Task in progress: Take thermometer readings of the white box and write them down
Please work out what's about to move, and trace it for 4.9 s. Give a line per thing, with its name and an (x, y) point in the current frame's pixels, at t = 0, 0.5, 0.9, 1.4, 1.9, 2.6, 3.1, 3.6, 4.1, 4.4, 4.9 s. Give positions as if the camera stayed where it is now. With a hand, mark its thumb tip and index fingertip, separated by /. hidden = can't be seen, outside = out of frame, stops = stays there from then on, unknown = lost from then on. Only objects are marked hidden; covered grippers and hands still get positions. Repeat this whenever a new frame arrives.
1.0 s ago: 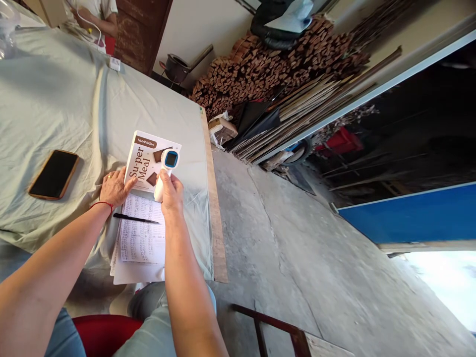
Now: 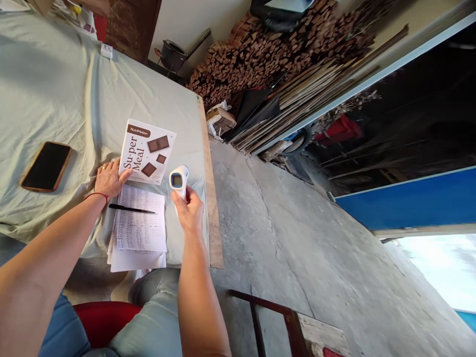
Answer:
white and blue infrared thermometer: (179, 184) (182, 207) stops
black pen: (132, 209) (132, 209) (192, 250) (176, 260) (175, 261) (176, 260) (177, 261) (178, 261) (178, 262) (183, 263) (140, 212)
right hand: (172, 190)/(176, 190) (152, 212)/(148, 208) (166, 240)/(165, 241) (155, 249)/(152, 252) (155, 250)/(152, 253) (158, 250)/(155, 253) (160, 249)/(156, 253) (159, 250)/(156, 253) (160, 249)/(157, 253) (164, 249)/(162, 249) (157, 212)/(155, 206)

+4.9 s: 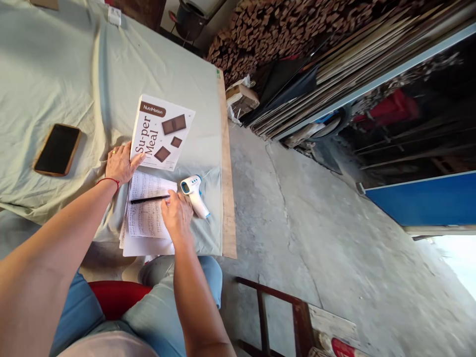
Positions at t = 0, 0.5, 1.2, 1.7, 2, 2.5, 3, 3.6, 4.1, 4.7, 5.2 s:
white and blue infrared thermometer: (194, 193) (199, 169) (175, 139) (173, 135) (182, 169) (193, 195) stops
black pen: (151, 198) (150, 199) (150, 199) (150, 199) (150, 199) (151, 200) (193, 249) (188, 251) stops
right hand: (168, 199)/(166, 193) (190, 174)/(190, 181) (168, 140)/(165, 153) (164, 138)/(163, 149) (174, 176)/(177, 175) (171, 199)/(166, 196) (171, 236)/(169, 236) (168, 240)/(165, 241) (168, 239)/(166, 241) stops

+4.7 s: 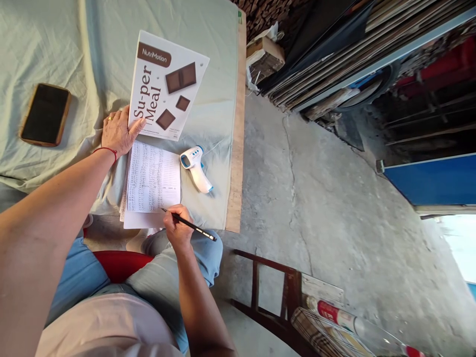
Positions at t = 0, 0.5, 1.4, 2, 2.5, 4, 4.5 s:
white and blue infrared thermometer: (196, 166) (196, 166) (196, 166) (196, 166) (189, 161) (171, 99) (173, 107)
black pen: (190, 224) (190, 225) (194, 224) (201, 216) (141, 168) stops
left hand: (145, 117)/(133, 111) (144, 118)/(133, 111) (143, 117)/(133, 111) (142, 120)/(132, 111) (136, 123)/(128, 114) stops
right hand: (169, 213)/(167, 215) (170, 214)/(168, 216) (172, 213)/(170, 215) (181, 198)/(179, 195) (182, 173)/(192, 165) (164, 104)/(162, 121) (169, 111)/(164, 130)

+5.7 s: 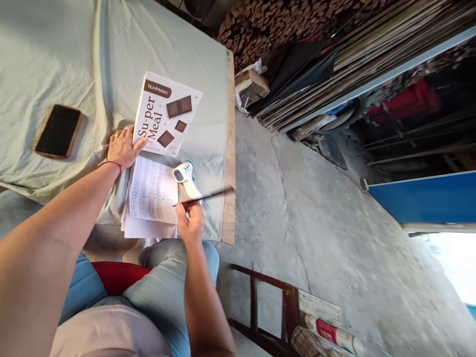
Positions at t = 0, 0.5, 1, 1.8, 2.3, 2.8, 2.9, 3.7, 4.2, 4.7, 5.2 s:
black pen: (204, 197) (186, 239) (183, 239) (184, 239) (193, 243) (192, 243) (193, 242) (188, 239) (192, 241) (193, 241) (139, 190)
right hand: (175, 204)/(174, 204) (166, 224)/(162, 226) (165, 225)/(161, 227) (166, 225)/(163, 228) (172, 225)/(169, 228) (172, 226)/(169, 229) (171, 226)/(168, 229) (169, 225)/(166, 227) (171, 225)/(168, 228) (173, 225)/(171, 227) (164, 186)/(165, 176)

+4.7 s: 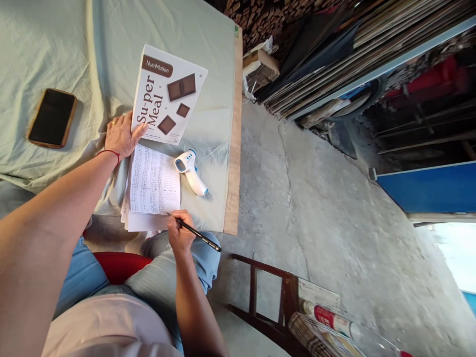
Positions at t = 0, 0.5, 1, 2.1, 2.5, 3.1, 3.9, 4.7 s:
white and blue infrared thermometer: (190, 171) (190, 171) (190, 138) (170, 106) (180, 112) (186, 170) stops
black pen: (194, 232) (138, 180) (138, 180) (138, 180) (138, 180) (138, 180) (191, 233) (184, 235)
left hand: (146, 123)/(135, 116) (140, 127)/(131, 118) (138, 127)/(128, 119) (137, 128)/(129, 119) (137, 128)/(128, 118) (141, 126)/(131, 118) (146, 123)/(136, 114) (147, 123)/(136, 115)
right hand: (174, 216)/(171, 218) (165, 177)/(165, 166) (181, 151)/(178, 159) (164, 112)/(164, 127) (168, 125)/(169, 128) (169, 175)/(167, 170) (170, 217)/(168, 220) (166, 219)/(163, 223)

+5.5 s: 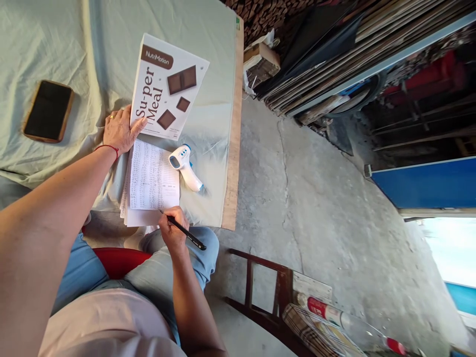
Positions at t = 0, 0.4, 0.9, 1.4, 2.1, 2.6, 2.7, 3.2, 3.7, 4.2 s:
white and blue infrared thermometer: (184, 166) (184, 166) (184, 166) (184, 166) (184, 166) (184, 166) (184, 166) (184, 166) (182, 164) (192, 157)
black pen: (184, 230) (199, 230) (189, 227) (188, 228) (196, 227) (188, 229) (188, 229) (201, 224) (196, 197) (200, 176)
right hand: (166, 215)/(163, 220) (176, 214)/(175, 217) (169, 215)/(166, 218) (169, 215)/(167, 217) (173, 215)/(171, 217) (170, 214)/(168, 217) (170, 214)/(168, 217) (179, 212)/(176, 214) (188, 181)/(193, 175) (191, 166)/(196, 164)

